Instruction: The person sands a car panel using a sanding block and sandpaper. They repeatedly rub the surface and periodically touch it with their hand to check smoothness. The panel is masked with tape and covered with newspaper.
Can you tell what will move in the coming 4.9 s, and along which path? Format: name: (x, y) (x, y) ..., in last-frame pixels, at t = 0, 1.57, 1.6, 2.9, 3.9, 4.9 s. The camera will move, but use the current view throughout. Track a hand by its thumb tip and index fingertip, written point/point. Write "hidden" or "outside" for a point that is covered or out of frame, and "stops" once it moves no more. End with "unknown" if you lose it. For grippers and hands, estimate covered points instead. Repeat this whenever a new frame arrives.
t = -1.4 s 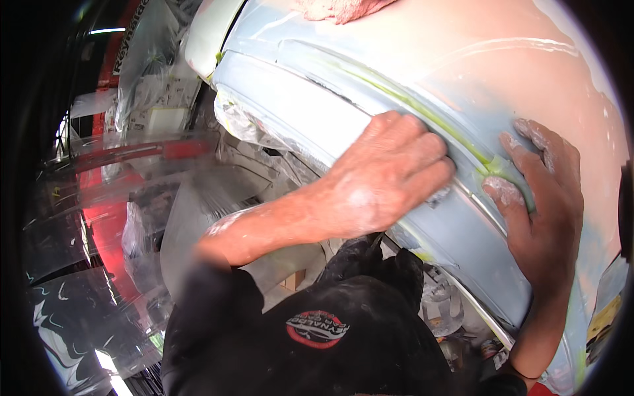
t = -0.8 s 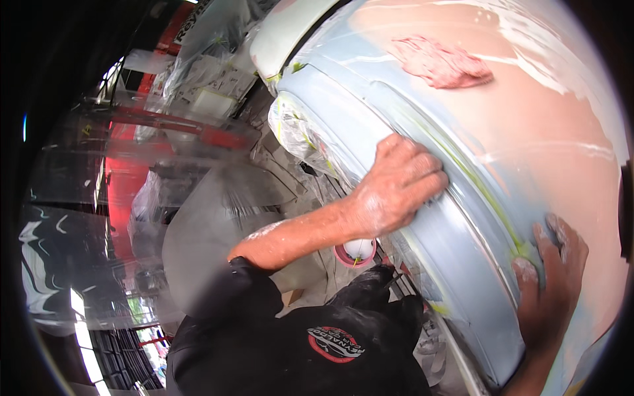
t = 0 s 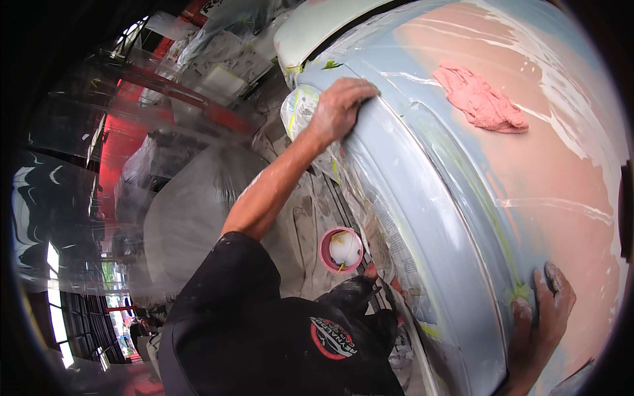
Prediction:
left hand: (363, 105)/(379, 98) (373, 104)/(390, 100) (368, 102)/(385, 97) (474, 278)/(505, 286) (383, 271)/(407, 265) (320, 273)/(322, 266)
right hand: (529, 310)/(542, 278) (534, 311)/(545, 280) (533, 309)/(544, 278) (516, 348)/(536, 347) outside (496, 373)/(516, 379)

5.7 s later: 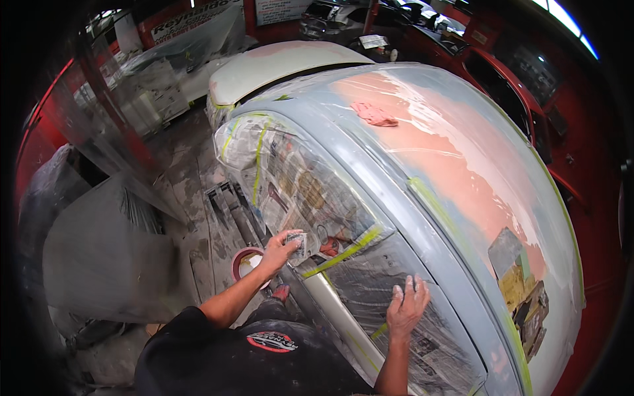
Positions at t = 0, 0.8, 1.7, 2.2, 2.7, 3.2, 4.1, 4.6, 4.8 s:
small worn gray sanding block: (296, 245) (405, 334) (531, 321) (541, 296) stops
folded black and yellow sandpaper: (521, 315) (521, 315) (521, 315) (521, 315) (527, 313) (534, 338) (450, 349) (430, 350) (432, 347)
left hand: (299, 243)/(303, 234) (408, 329)/(419, 314) (463, 248)/(471, 227) (457, 246)/(467, 223) (458, 241)/(466, 222) (463, 249)/(466, 227) (459, 245)/(467, 225) (436, 282)/(452, 258) (422, 253)/(434, 228)
right hand: (397, 290)/(410, 277) (394, 339)/(396, 328) (524, 327)/(519, 325) (510, 297)/(527, 303) (525, 306)/(524, 306) (541, 344)/(542, 332) (443, 347)/(446, 344) (431, 348)/(432, 343) (435, 345)/(431, 342)

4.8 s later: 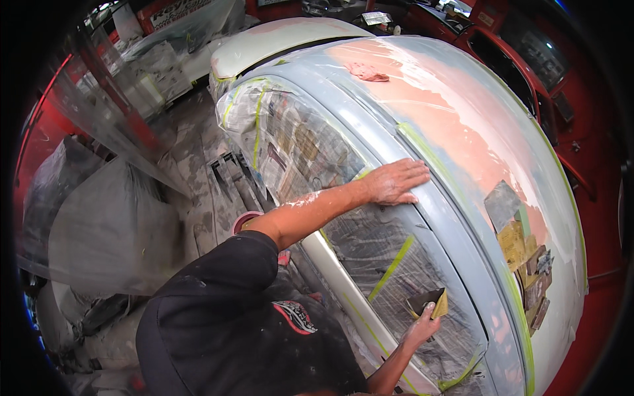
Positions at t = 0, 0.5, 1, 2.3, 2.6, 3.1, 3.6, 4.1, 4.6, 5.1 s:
folded black and yellow sandpaper: (429, 303) (435, 310) (460, 286) (317, 88) (315, 94) (288, 79) (274, 77) (269, 80) (269, 76) (271, 69)
left hand: (416, 201)/(428, 176) (376, 142)/(378, 123) (414, 200)/(422, 174) (291, 124)/(300, 121) (248, 126)/(255, 122) (240, 133)/(247, 132) (225, 162)/(231, 163) (213, 166)/(219, 166) (203, 176)/(208, 177) (206, 169)/(212, 170)
right hand: (433, 303)/(429, 302) (436, 313)/(433, 309) (452, 293)/(464, 283) (351, 128)/(347, 107) (367, 150)/(362, 127) (332, 108)/(326, 94) (307, 87)/(301, 80) (300, 88)/(292, 80) (301, 83)/(295, 76) (300, 76)/(296, 73)

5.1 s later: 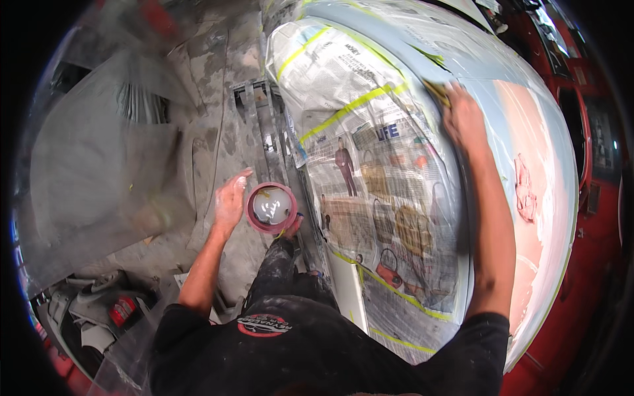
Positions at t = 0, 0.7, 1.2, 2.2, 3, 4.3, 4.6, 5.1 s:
folded black and yellow sandpaper: (439, 93) (443, 109) (453, 365) (445, 373) (449, 379) (442, 384) (441, 391) (445, 395)
left hand: (242, 180)/(248, 174) (369, 136)/(379, 128) (482, 230)/(489, 216) (455, 343)/(470, 340) (453, 344)/(470, 343) (455, 342)/(468, 345) stops
right hand: (451, 104)/(447, 92) (447, 126)/(453, 115) (444, 364)/(458, 363) (437, 377)/(450, 377) (444, 378)/(454, 379) (437, 379)/(442, 382) (437, 387)/(440, 389) (442, 392)/(440, 391)

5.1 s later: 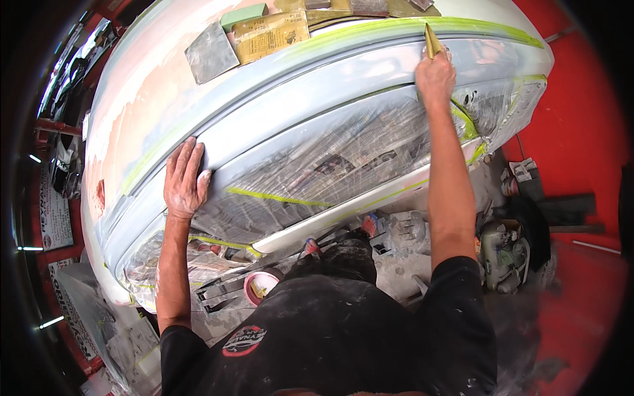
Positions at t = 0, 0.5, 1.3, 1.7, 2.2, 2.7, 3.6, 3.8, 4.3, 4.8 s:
folded black and yellow sandpaper: (433, 43) (457, 66) (446, 82) (430, 74) (421, 70) (376, 77) (295, 112) (220, 149) (173, 175) (147, 200)
left hand: (207, 167)/(200, 143) (254, 141)/(243, 111) (270, 129)/(253, 100) (271, 131)/(258, 100) (279, 128)/(257, 101) (276, 120)/(263, 96) (178, 244)/(164, 234) (192, 254)/(180, 241) (203, 289)/(194, 283) (205, 316)/(200, 312)
right hand: (424, 53)/(429, 57) (443, 74)/(446, 74) (430, 89)/(442, 75) (410, 88)/(424, 62) (405, 88)/(415, 61) (358, 95)/(370, 71) (290, 122)/(286, 108) (229, 154)/(223, 141) (180, 188)/(176, 174) (153, 213)/(146, 199)

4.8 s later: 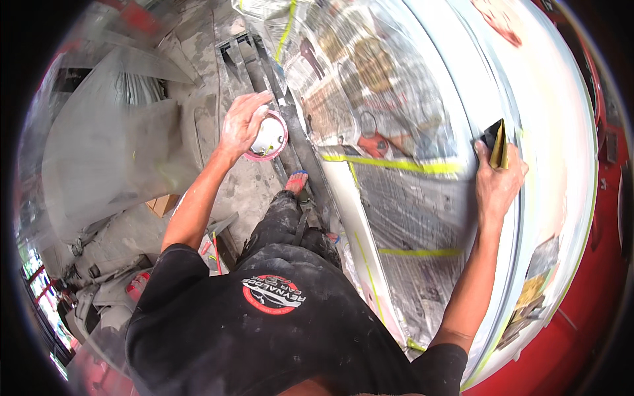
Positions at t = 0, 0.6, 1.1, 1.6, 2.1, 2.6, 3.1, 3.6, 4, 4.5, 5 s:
folded black and yellow sandpaper: (496, 145) (453, 31) outside outside outside outside (465, 66) (459, 92) (483, 274) (487, 346) (486, 341)
flat gray sandpaper sheet: (543, 257) (543, 257) (543, 257) (543, 257) (543, 257) (543, 257) (543, 257) (543, 257) (543, 257) (543, 237) (549, 251)
left hand: (268, 109)/(272, 98) (248, 138)/(249, 132) (237, 145)/(240, 139) (224, 178)/(226, 175) (222, 201)/(222, 205) (223, 203)/(224, 206) (227, 161)/(229, 159) (356, 40)/(368, 34) (496, 176)/(509, 174) (547, 225)/(553, 193) (548, 249)/(552, 218)
right hand: (477, 137)/(496, 139) (438, 39)/(458, 39) (415, 1)/outside outside outside outside (449, 60)/(466, 64) (461, 102)/(472, 101) (478, 272)/(484, 280) (489, 345)/(488, 345) (487, 342)/(488, 342)

